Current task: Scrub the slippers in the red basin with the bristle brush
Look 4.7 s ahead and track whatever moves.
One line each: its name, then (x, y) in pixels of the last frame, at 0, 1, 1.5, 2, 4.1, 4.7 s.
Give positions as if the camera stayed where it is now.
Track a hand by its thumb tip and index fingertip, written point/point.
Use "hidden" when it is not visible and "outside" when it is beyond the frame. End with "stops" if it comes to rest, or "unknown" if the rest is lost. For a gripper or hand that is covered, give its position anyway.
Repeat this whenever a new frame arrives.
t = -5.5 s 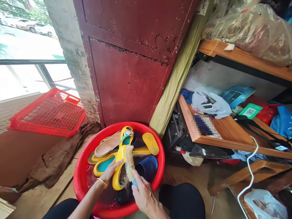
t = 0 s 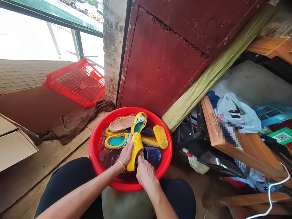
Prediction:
bristle brush with blue handle: (142, 158) (142, 171) (140, 168) (141, 159) (156, 156) (144, 157)
yellow slipper with brown lining: hidden (135, 150) (132, 144) (135, 151) (134, 148) (132, 147)
right hand: (143, 168)/(140, 157) (137, 162)/(137, 153) (144, 180)/(138, 167) (141, 169)/(139, 157) (156, 165)/(156, 155) (151, 169)/(145, 164)

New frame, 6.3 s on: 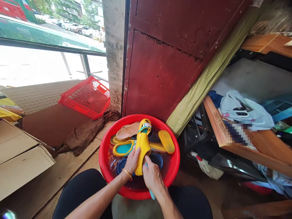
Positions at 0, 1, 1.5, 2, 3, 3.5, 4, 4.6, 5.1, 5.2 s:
bristle brush with blue handle: (148, 172) (149, 176) (148, 177) (148, 174) (148, 173) (147, 173) (148, 170) (145, 173) (154, 170) (152, 169)
yellow slipper with brown lining: (142, 153) (144, 156) hidden hidden (141, 154) (141, 154) (140, 151) (139, 152) (136, 148) (136, 150)
right hand: (146, 166)/(144, 156) (146, 167)/(144, 158) (146, 176)/(143, 164) (149, 182)/(143, 168) (153, 186)/(147, 172) (153, 187)/(146, 172) (151, 179)/(146, 168) (146, 177)/(141, 167) (159, 187)/(155, 173) (155, 187)/(152, 172)

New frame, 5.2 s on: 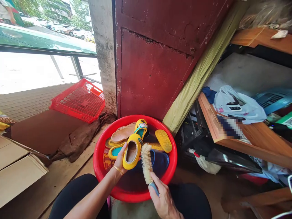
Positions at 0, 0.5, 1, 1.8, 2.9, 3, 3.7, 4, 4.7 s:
bristle brush with blue handle: (148, 169) (152, 153) (152, 152) (168, 148) (168, 155) (169, 154) (165, 156) (153, 159) (158, 147)
yellow slipper with brown lining: (132, 151) (137, 154) (138, 160) (126, 135) (124, 138) stops
dark blue slipper: (141, 164) (141, 164) (141, 164) (141, 164) (173, 168) (172, 171) (158, 179) (149, 177) (145, 164)
left hand: (128, 142)/(137, 145) (137, 151)/(141, 151) (141, 159)/(142, 149) (122, 130)/(119, 126) (141, 172)/(139, 166) (140, 177)/(139, 170) (140, 190)/(141, 178) (140, 183)/(140, 175) (139, 167)/(138, 165)
right hand: (151, 188)/(148, 173) (153, 168)/(151, 155) (156, 168)/(152, 157) (171, 162)/(169, 151) (172, 168)/(169, 157) (173, 169)/(170, 158) (168, 160)/(165, 155) (158, 172)/(153, 165) (159, 160)/(159, 149)

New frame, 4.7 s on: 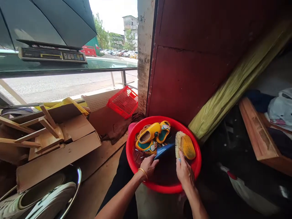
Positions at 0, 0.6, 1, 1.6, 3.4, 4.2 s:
bristle brush with blue handle: (179, 149) (165, 148) (171, 150) (166, 160) hidden (175, 157)
dark blue slipper: (163, 151) (161, 150) (159, 156) hidden (161, 153) (163, 154)
left hand: (158, 161)/(158, 160) (158, 155)/(158, 157) (158, 155)/(157, 159) unknown
right hand: (179, 161)/(179, 151) (170, 160)/(167, 150) (176, 164)/(173, 156) (171, 173)/(165, 164) unknown

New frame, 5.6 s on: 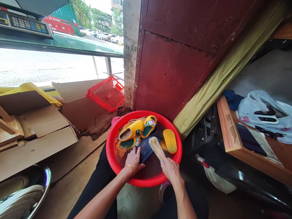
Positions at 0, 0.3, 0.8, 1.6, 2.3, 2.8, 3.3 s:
bristle brush with blue handle: (158, 150) (158, 150) (158, 151) (144, 150) (141, 158) (160, 144) (160, 145)
left hand: (143, 167)/(139, 148) (143, 167)/(141, 148) (143, 167)/(140, 147) (133, 171)/(131, 150) (132, 167)/(132, 143) (132, 169)/(134, 151) (133, 167)/(136, 152)
right hand: (163, 163)/(160, 153) (163, 163)/(160, 153) (164, 166)/(161, 152) (153, 166)/(148, 158) (149, 173)/(143, 165) (166, 159)/(163, 151) (165, 159)/(164, 150)

